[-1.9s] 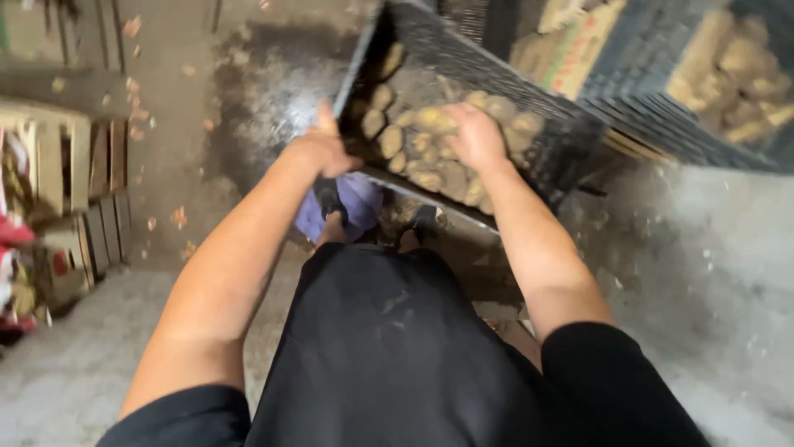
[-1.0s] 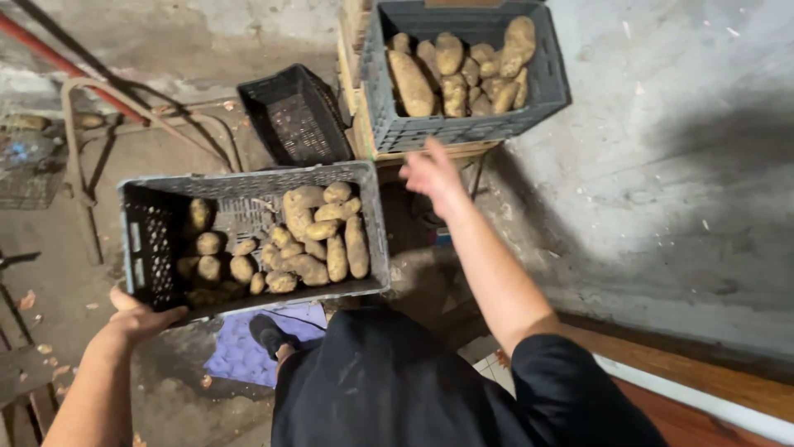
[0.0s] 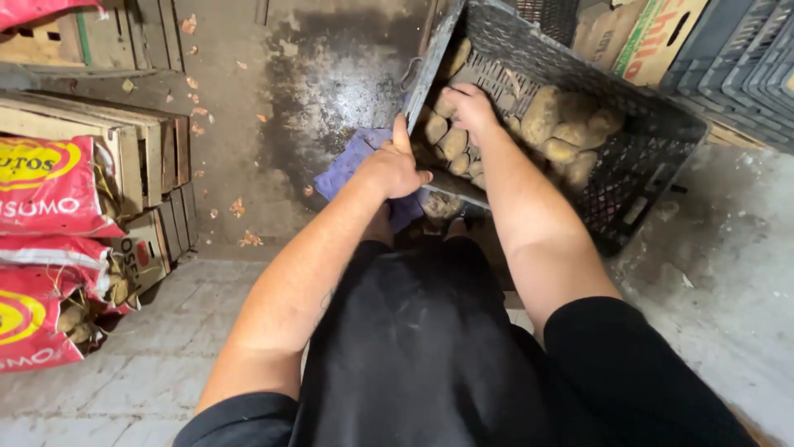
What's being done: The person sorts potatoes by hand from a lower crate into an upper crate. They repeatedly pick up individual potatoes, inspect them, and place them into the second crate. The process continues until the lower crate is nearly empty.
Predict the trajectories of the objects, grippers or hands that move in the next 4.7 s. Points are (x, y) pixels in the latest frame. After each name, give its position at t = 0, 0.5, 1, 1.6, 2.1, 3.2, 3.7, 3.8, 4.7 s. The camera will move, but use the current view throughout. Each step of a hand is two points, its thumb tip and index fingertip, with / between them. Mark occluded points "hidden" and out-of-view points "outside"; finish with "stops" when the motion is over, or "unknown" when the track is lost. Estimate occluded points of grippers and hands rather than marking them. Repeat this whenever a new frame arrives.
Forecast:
black perforated plastic crate with grey rim: (546, 130) (546, 128) (511, 128) (531, 126) (547, 135) (509, 127) (513, 126) (513, 124) (521, 123)
rounded tan potato: (447, 102) (449, 95) outside hidden hidden hidden hidden hidden hidden
oval brown potato: (434, 128) (434, 128) (434, 128) (434, 128) (441, 119) outside hidden hidden hidden
left hand: (430, 177)/(396, 119) (428, 179)/(392, 118) (434, 164)/(390, 104) (428, 177)/(378, 120) (431, 173)/(391, 113) (424, 169)/(382, 105) (430, 168)/(385, 95) (423, 172)/(376, 105) (428, 173)/(385, 107)
right hand: (442, 88)/(453, 87) (447, 97)/(462, 85) outside (578, 144)/(572, 130) (433, 130)/(442, 102) outside (682, 150)/(669, 129) (658, 128)/(654, 116) outside

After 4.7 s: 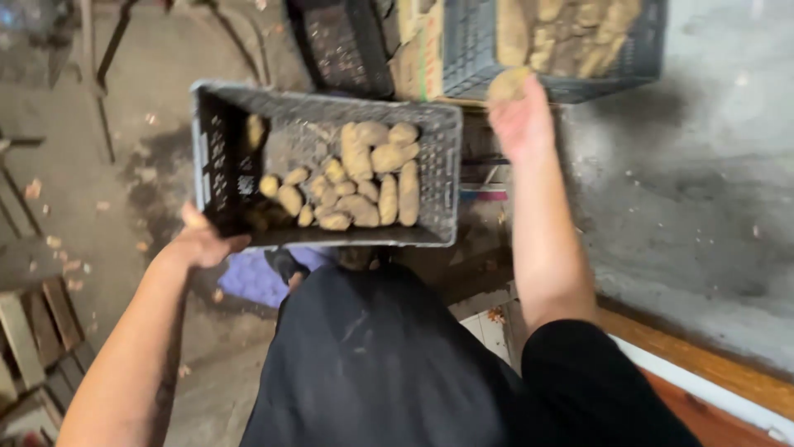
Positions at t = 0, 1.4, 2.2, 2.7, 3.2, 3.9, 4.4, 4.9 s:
long thick brown potato: (408, 192) (408, 192) (459, 154) outside hidden hidden hidden outside
elongated dusty potato: (359, 209) (359, 209) (359, 209) (359, 209) (359, 209) (347, 196) (363, 198) (558, 47)
left hand: (247, 241)/(184, 201) (251, 235)/(187, 197) (230, 227)/(163, 232) (275, 335)/(224, 348) (272, 280)/(250, 264) (365, 205)/(359, 202) (387, 202)/(375, 203) (544, 57)/(526, 52)
right hand: (530, 76)/(514, 74) (409, 177)/(409, 174) (503, 165)/(488, 131) (657, 3)/(658, 3) (525, 183)/(512, 189) (465, 211)/(475, 185) (489, 223)/(494, 203) (515, 312)/(511, 316)

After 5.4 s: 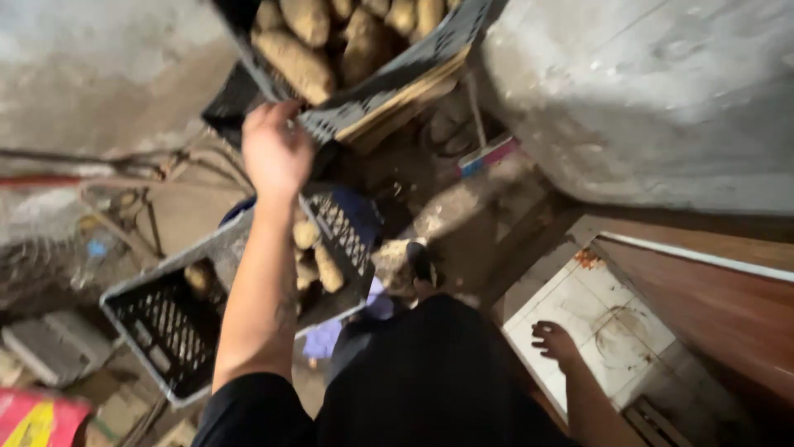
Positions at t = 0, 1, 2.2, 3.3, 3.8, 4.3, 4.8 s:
long pale potato: (283, 250) (283, 250) (283, 250) (240, 266) (251, 245) (330, 28) hidden
left hand: (296, 129)/(300, 103) (283, 242)/(256, 239) (159, 357)/(113, 373) (159, 376)/(144, 370) (160, 368)/(149, 370) (167, 365)/(158, 365) (165, 368)/(163, 369)
right hand: (536, 326)/(535, 323) (461, 327)/(468, 316) (396, 275)/(394, 254) (241, 290)/(236, 260) (237, 263)/(250, 241) (299, 85)/(343, 62) (282, 230)/(281, 219)

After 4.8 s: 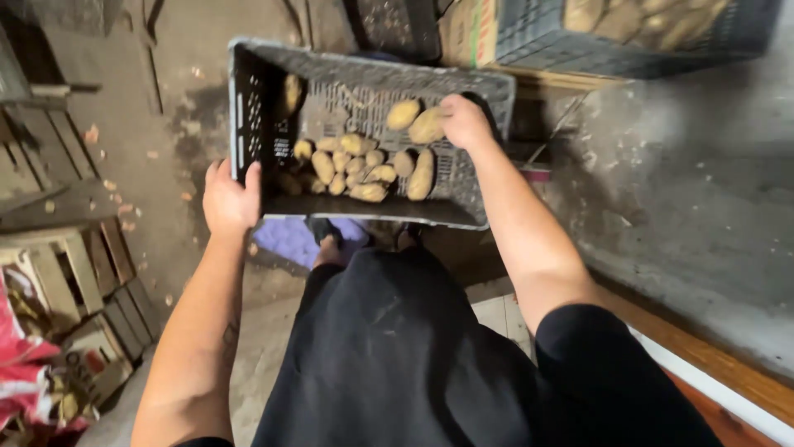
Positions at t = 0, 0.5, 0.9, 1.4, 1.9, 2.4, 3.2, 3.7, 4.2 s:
black perforated plastic crate with grey rim: (370, 134) (374, 135) (366, 141) (370, 133) (376, 130) (375, 131) (360, 140) (379, 126) (361, 119)
large tapered potato: (429, 124) (419, 124) outside hidden hidden hidden hidden hidden hidden
slender tan potato: (421, 175) (421, 175) (421, 175) (421, 175) (420, 182) (443, 112) hidden hidden hidden
right hand: (440, 115)/(441, 103) (420, 137)/(430, 112) outside (607, 72)/(617, 61) (387, 167)/(416, 150) (435, 117)/(449, 106) (495, 162)/(491, 129) (345, 153)/(332, 133) (312, 110)/(306, 106)

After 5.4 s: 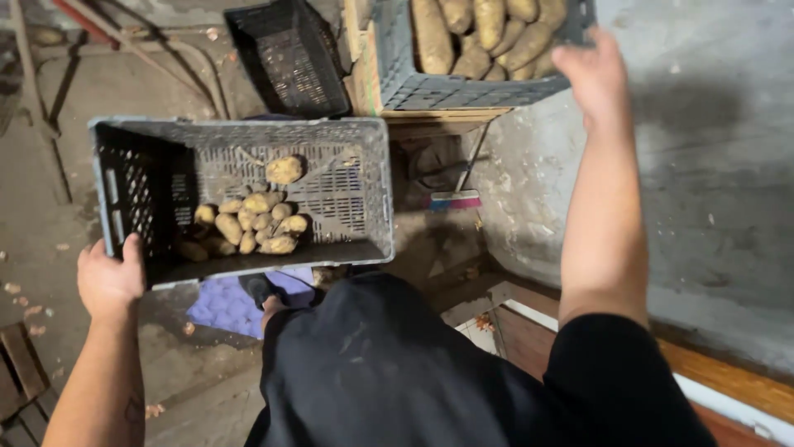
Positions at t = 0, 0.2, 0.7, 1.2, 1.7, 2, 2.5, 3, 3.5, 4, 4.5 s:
black perforated plastic crate with grey rim: (244, 199) (260, 186) stops
round rough yellow potato: (284, 170) (284, 170) (289, 174) (335, 175) (537, 60) (513, 58) stops
small oval yellow potato: (293, 225) (293, 225) (293, 225) (295, 222) (297, 219) (298, 218) (462, 89) hidden hidden hidden hidden
small mottled potato: (278, 245) (278, 245) (278, 245) (278, 245) (278, 245) (278, 245) (278, 245) (278, 245) (278, 245) (278, 245) (292, 218)
left hand: (133, 236)/(118, 252) (139, 229)/(135, 245) (139, 235)/(131, 235) (263, 226)/(258, 199) (319, 230)/(312, 224) (310, 225)/(302, 223) (468, 88)/(453, 73) (559, 205)/(533, 180) (109, 219)/(68, 201) (136, 445)/(122, 443) (88, 401)/(72, 391)
right hand: (557, 51)/(587, 30) (457, 129)/(466, 104) (292, 185)/(277, 163) (317, 181)/(325, 156) (549, 71)/(568, 70) (511, 189)/(507, 185) (508, 350)/(504, 357) (504, 320)/(502, 317) (458, 249)/(465, 236) (295, 241)/(272, 224) (293, 231)/(290, 209)

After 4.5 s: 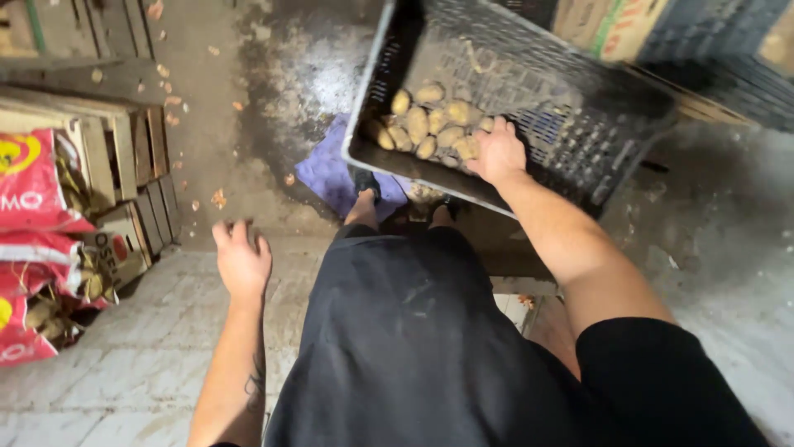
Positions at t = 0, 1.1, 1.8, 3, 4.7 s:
small mottled potato: (469, 148) outside stops
small brown potato: hidden hidden (569, 181) (415, 108) hidden
left hand: (259, 238)/(250, 223) (590, 144)/(570, 116) (674, 158)/(690, 133) (248, 281)/(242, 278) unknown
right hand: (469, 165)/(477, 140) (741, 196)/(777, 170) (589, 319)/(596, 318) (414, 131)/(416, 97) (677, 170)/(733, 148)

